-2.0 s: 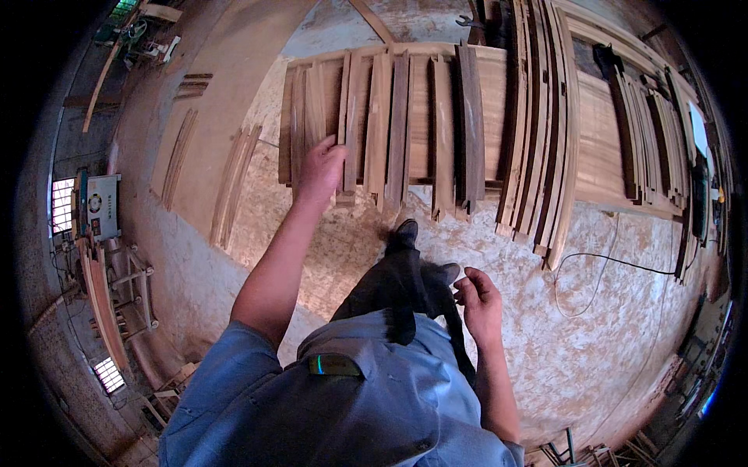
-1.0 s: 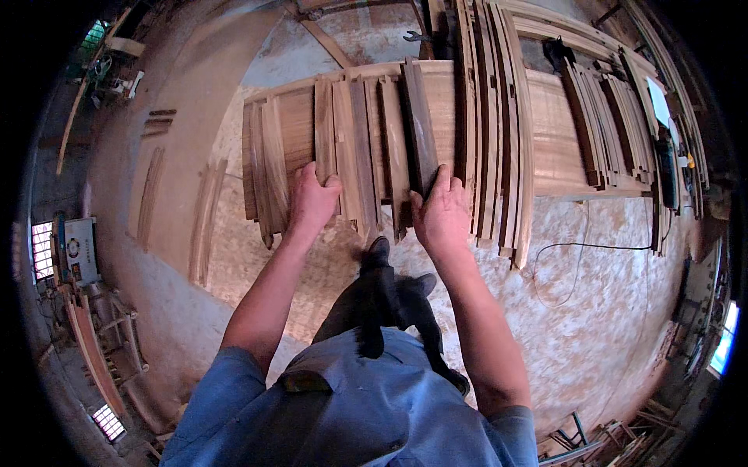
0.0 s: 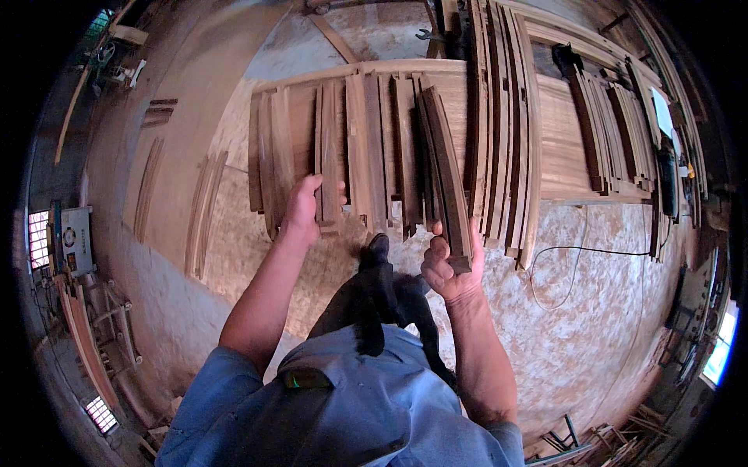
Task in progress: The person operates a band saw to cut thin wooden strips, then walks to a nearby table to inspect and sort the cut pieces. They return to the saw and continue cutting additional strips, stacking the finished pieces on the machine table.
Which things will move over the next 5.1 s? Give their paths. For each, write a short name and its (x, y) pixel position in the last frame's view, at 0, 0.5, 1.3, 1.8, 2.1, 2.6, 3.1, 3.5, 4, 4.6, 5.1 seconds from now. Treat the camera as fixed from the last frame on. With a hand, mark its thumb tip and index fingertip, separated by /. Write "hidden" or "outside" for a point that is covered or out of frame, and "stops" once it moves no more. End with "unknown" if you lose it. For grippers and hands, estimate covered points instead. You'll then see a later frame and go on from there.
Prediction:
light brown grooved wooden strip: (328, 154) (327, 165) (323, 168) (304, 169) (299, 169) (294, 170) (296, 169) (287, 169) (291, 171) (313, 184) (332, 186)
dark brown grooved wooden strip: (446, 177) (428, 178) (391, 180) (350, 184) (341, 185) (332, 188) (331, 180) (332, 168) stops
left hand: (319, 174)/(337, 179) (315, 180)/(335, 187) (315, 192)/(332, 195) (294, 199)/(310, 194) (286, 200)/(305, 196) (276, 202)/(303, 197) (291, 204)/(301, 195) (298, 207)/(287, 191) (308, 209)/(304, 198) (322, 215)/(322, 211) (292, 205)/(274, 194)
right hand: (478, 218)/(438, 226) (452, 222)/(419, 229) (401, 240)/(393, 235) (370, 236)/(366, 237) (362, 236)/(355, 237) (348, 237)/(342, 239) (345, 235)/(343, 237) (357, 220)/(349, 225) (360, 265)/(357, 271) (333, 264)/(337, 252) (341, 261)/(340, 251)

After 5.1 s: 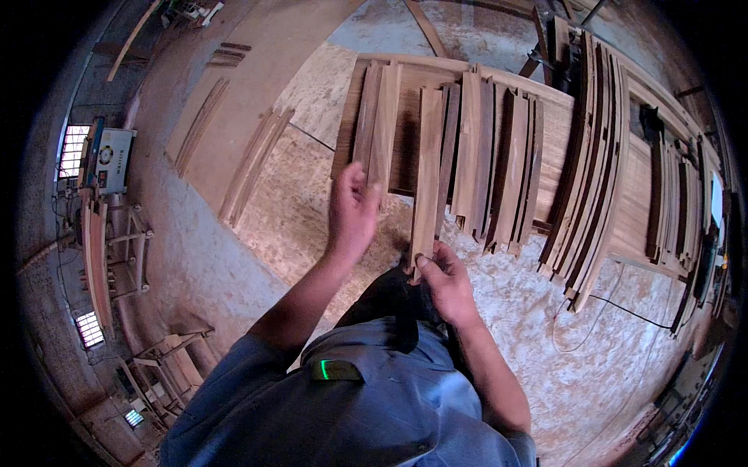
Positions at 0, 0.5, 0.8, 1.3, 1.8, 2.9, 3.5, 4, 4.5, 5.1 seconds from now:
light brown grooved wooden strip: (428, 179) (421, 182) (417, 184) (416, 183) (415, 185) (416, 185) (486, 175) (562, 208) (557, 219) (568, 237)
medium brown grooved wooden strip: (365, 128) (358, 132) (341, 135) (339, 141) (344, 145) (353, 159) (380, 141) (446, 142) (456, 143) (485, 144)
left hand: (378, 186)/(359, 168) (342, 176)/(349, 177) (324, 172)/(344, 178) (320, 177)/(352, 181) (322, 186)/(355, 187) (320, 195)/(355, 202) (377, 208)/(372, 196) (429, 196)/(429, 201) (441, 193)/(436, 195) (478, 193)/(455, 175)
right hand: (418, 257)/(416, 246) (421, 254)/(417, 244) (418, 253)/(414, 246) (413, 256)/(416, 248) (413, 255)/(415, 246) (415, 253)/(414, 245) (473, 271)/(469, 250) (516, 296)/(518, 273) (522, 304)/(525, 286) (532, 318)/(527, 303)

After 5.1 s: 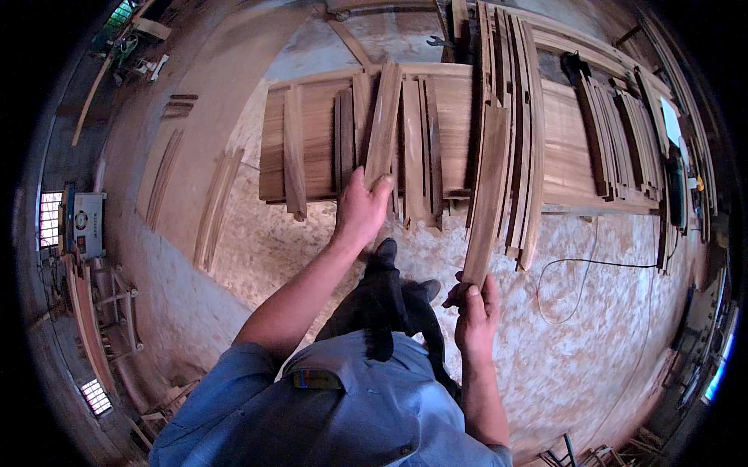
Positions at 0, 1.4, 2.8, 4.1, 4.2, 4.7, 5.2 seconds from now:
light brown grooved wooden strip: (490, 196) (343, 168) (310, 177) (312, 181) (310, 181) (297, 181) (279, 170)
medium brown grooved wooden strip: (382, 132) (413, 142) stops
light brown grooved wooden strip: (293, 153) (296, 152) (275, 168) (270, 153) stops
left hand: (387, 178)/(368, 169) (309, 199)/(298, 191) (271, 209)/(294, 214) (285, 209)/(269, 196) (294, 216)/(278, 201) (277, 210)/(303, 208) (256, 206)/(288, 196)
right hand: (472, 285)/(467, 273) (361, 237)/(351, 228) (317, 238)/(312, 234) (311, 248)/(310, 243) (310, 247)/(309, 244) (337, 259)/(336, 254) (362, 252)/(358, 252)

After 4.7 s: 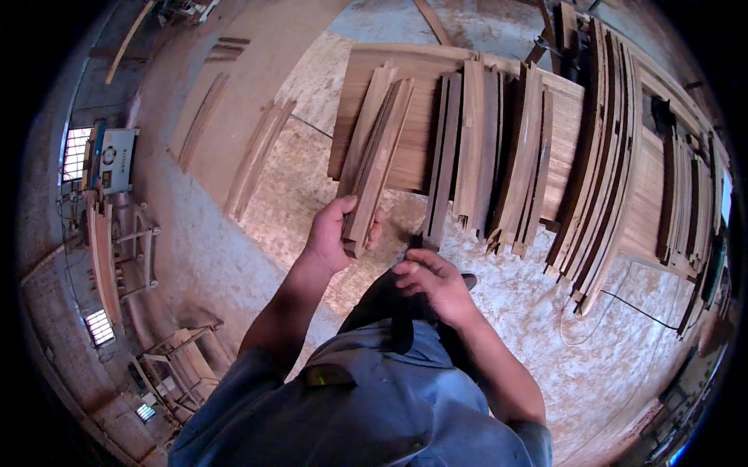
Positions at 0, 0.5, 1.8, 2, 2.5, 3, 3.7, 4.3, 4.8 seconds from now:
light brown grooved wooden strip: (378, 166) (361, 151) (341, 132) (340, 135) (346, 134) (347, 133) (335, 134) (328, 138) (327, 137)
left hand: (350, 197)/(379, 198) (326, 189)/(366, 183) (331, 185)/(329, 166) (337, 185)/(325, 162) (340, 179)/(327, 156) (338, 178)/(328, 158) (311, 160)/(327, 163) (303, 164)/(333, 169) (301, 165)/(331, 169)
right hand: (410, 265)/(406, 254) (434, 259)/(427, 254) (447, 254)/(439, 252) (446, 254)/(439, 252) (443, 244)/(439, 238) (434, 237)/(429, 231) stops

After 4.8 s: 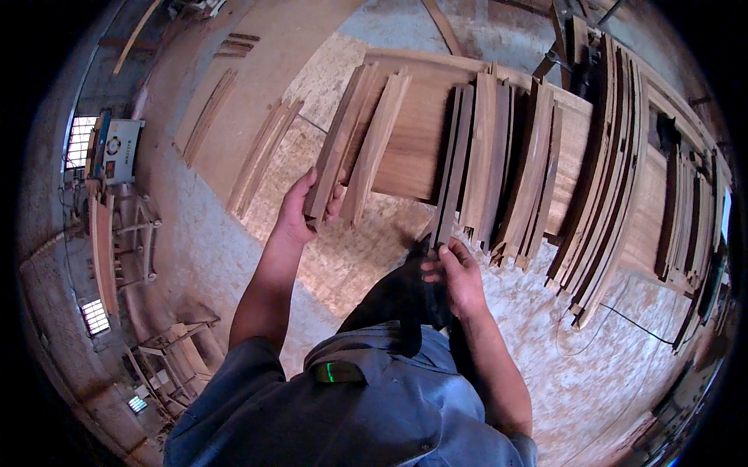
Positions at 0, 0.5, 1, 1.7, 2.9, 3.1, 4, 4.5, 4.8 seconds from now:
light brown grooved wooden strip: (339, 142) (332, 149) (341, 147) (359, 132) (354, 137) stops
light brown grooved wooden strip: (374, 147) (374, 147) (374, 147) (374, 147) (386, 162) (389, 166) (393, 163) (390, 159) (388, 152)
left hand: (311, 168)/(340, 173) (309, 173)/(343, 176) (334, 176)/(340, 171) (351, 161)/(337, 147) (375, 223)/(379, 217) (379, 226)/(359, 201) (382, 229)/(364, 206) (376, 223)/(382, 221) (366, 205)/(380, 205)
right hand: (442, 247)/(437, 240) (482, 290)/(476, 282) (520, 324)/(514, 320) (518, 316)/(510, 313) (506, 319)/(499, 317) stops

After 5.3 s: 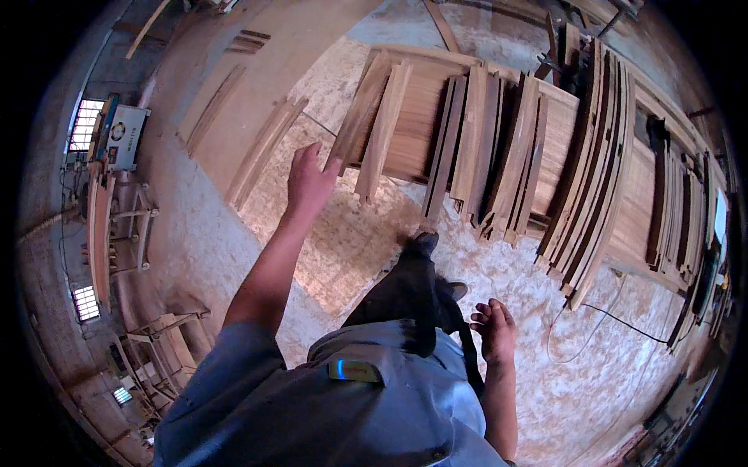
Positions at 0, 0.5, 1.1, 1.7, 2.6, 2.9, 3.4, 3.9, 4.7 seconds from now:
dark brown grooved wooden strip: (445, 149) (445, 149) (445, 149) (445, 149) (431, 149) (422, 135) (425, 130) stops
brown wooden strip with dark streak: (533, 169) (533, 169) (533, 169) (533, 169) (533, 169) (533, 169) (533, 169) (538, 176) (547, 195)
left hand: (335, 161)/(317, 146) (332, 153)/(344, 157) (342, 157)/(348, 158) (383, 155)/(352, 120) (419, 192)/(427, 190) (409, 177)/(410, 171) (414, 173)/(412, 161) (413, 178)/(409, 161) (419, 194)/(404, 162)
right hand: (495, 302)/(488, 301) (493, 304)/(485, 302) (492, 305)/(485, 304) (487, 298)/(480, 295) (488, 283)/(480, 280) (492, 275)/(492, 268) (505, 242)/(526, 238) (529, 235)/(510, 231) (536, 251)/(509, 241)

